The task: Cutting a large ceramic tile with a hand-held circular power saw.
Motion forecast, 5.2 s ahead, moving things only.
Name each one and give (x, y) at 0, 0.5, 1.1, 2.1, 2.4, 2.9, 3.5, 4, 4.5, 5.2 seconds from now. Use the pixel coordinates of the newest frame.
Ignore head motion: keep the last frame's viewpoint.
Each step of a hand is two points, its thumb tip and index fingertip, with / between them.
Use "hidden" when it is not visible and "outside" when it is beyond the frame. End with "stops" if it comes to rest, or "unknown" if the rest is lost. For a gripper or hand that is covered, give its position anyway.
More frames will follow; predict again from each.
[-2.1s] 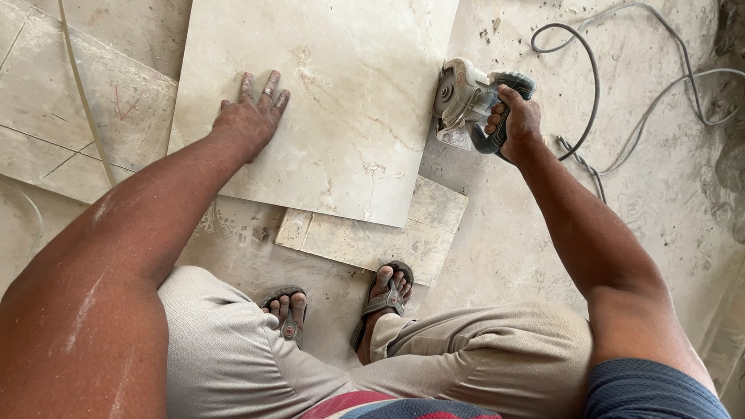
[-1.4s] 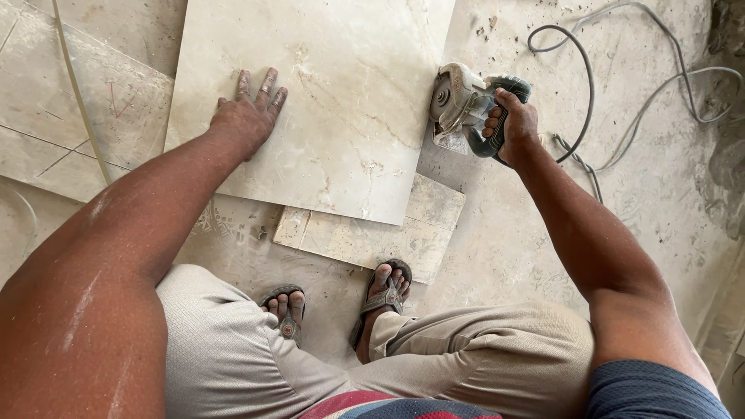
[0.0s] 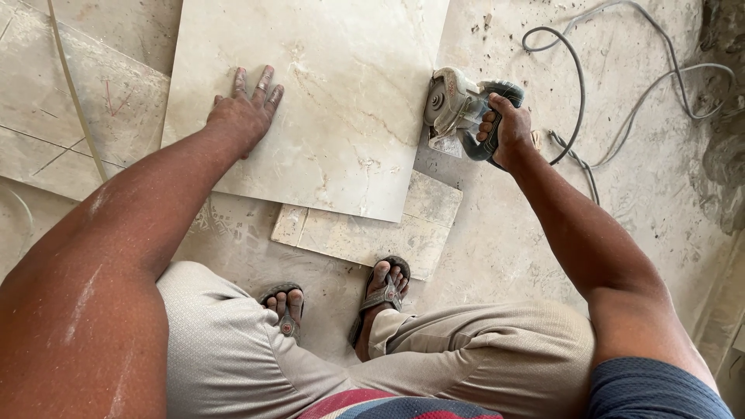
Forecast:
hand-held circular power saw: (467, 112) (468, 115) (467, 117) (466, 123) (466, 125) (466, 127) stops
right hand: (491, 99)/(492, 103) (491, 103)/(494, 110) (491, 105)/(491, 110) (490, 111)/(494, 119) (490, 114)/(494, 122) (490, 117)/(492, 125) (488, 121)/(490, 127) stops

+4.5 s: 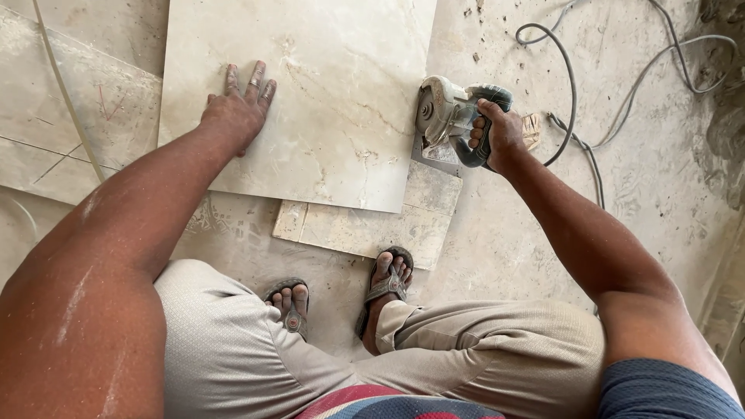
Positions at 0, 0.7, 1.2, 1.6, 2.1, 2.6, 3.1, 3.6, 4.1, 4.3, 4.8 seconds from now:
hand-held circular power saw: (458, 120) (458, 121) (458, 123) (456, 124) (457, 127) (455, 131) (455, 135) (454, 137) (453, 141) (453, 143) (451, 148)
right hand: (480, 104)/(480, 111) (479, 109)/(483, 115) (478, 113)/(483, 120) (477, 115)/(481, 122) (476, 118)/(480, 125) (475, 123)/(478, 128) (475, 126)/(478, 132) (473, 130)/(477, 135) (473, 134)/(476, 139) (472, 136)/(475, 142) (470, 141)/(474, 146)

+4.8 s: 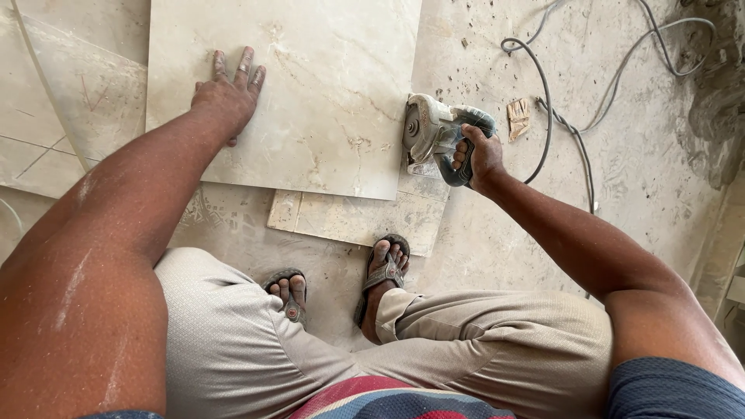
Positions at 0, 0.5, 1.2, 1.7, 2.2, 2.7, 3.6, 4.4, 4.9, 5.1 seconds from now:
hand-held circular power saw: (443, 136) (442, 142) (445, 102) (446, 88) (445, 89) (434, 87) (431, 100) (432, 106) stops
left hand: (219, 138)/(261, 66) (219, 137)/(262, 67) (207, 134)/(245, 71) (206, 127)/(240, 58) (197, 126)/(236, 56) (198, 143)/(228, 77) (210, 147)/(239, 78) (215, 146)/(245, 77) stops
right hand: (463, 128)/(466, 133) (461, 136)/(462, 141) (484, 63)/(466, 82) (473, 43)/(461, 63) (477, 34)/(459, 56) (477, 42)/(461, 57) (444, 77)/(443, 88) (444, 83)/(442, 94) stops

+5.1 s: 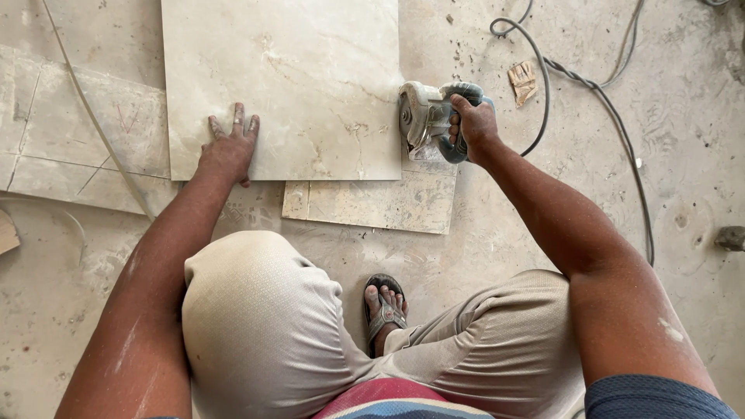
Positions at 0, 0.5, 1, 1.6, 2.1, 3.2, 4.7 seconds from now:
hand-held circular power saw: (441, 120) (441, 125) (442, 130) (442, 136) (443, 141) (443, 152) (443, 162)
right hand: (453, 98)/(452, 107) (454, 103)/(453, 112) (455, 108)/(455, 117) (457, 114)/(455, 124) (459, 120)/(457, 130) (457, 133)/(457, 140) (458, 148)/(459, 156)

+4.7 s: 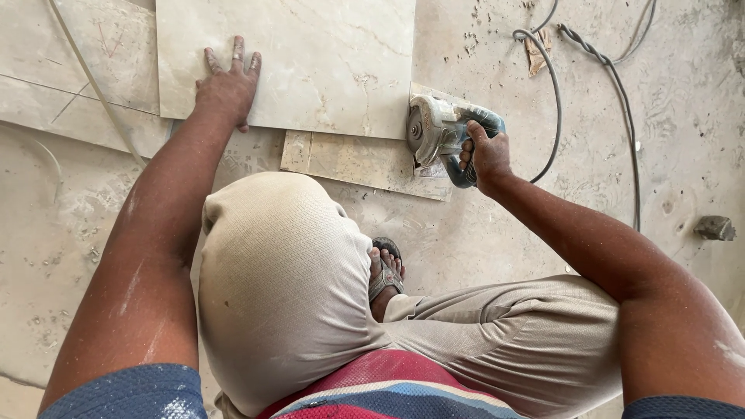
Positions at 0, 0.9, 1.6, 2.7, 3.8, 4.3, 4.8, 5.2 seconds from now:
hand-held circular power saw: (451, 137) (451, 129) (458, 92) (457, 98) (454, 113) (453, 116) stops
right hand: (468, 124)/(468, 133) (467, 118)/(470, 124) (476, 79)/(476, 88) (477, 84)/(477, 95) (474, 100)/(474, 110) (473, 104)/(473, 114) (473, 107)/(473, 117) (472, 112)/(473, 121)

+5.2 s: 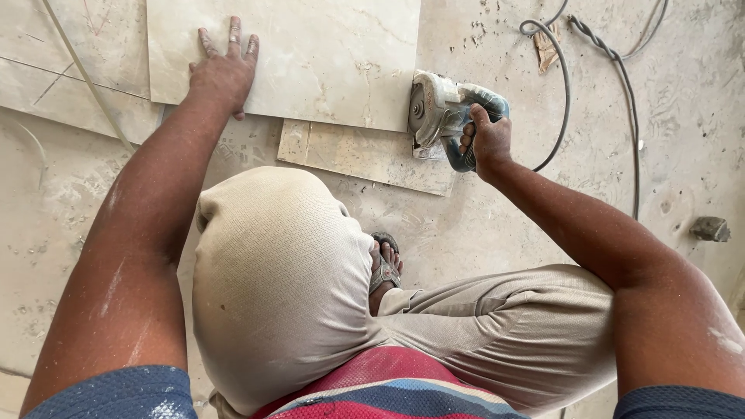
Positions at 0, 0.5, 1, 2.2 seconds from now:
hand-held circular power saw: (453, 118) (452, 120) (451, 126) (545, 209)
left hand: (235, 118)/(256, 33) (235, 116)/(256, 30) (233, 113)/(255, 27) (237, 68)/outside
right hand: (472, 108)/(472, 118) (471, 112)/(471, 122) (467, 119)/(467, 129) (531, 158)/(538, 176)

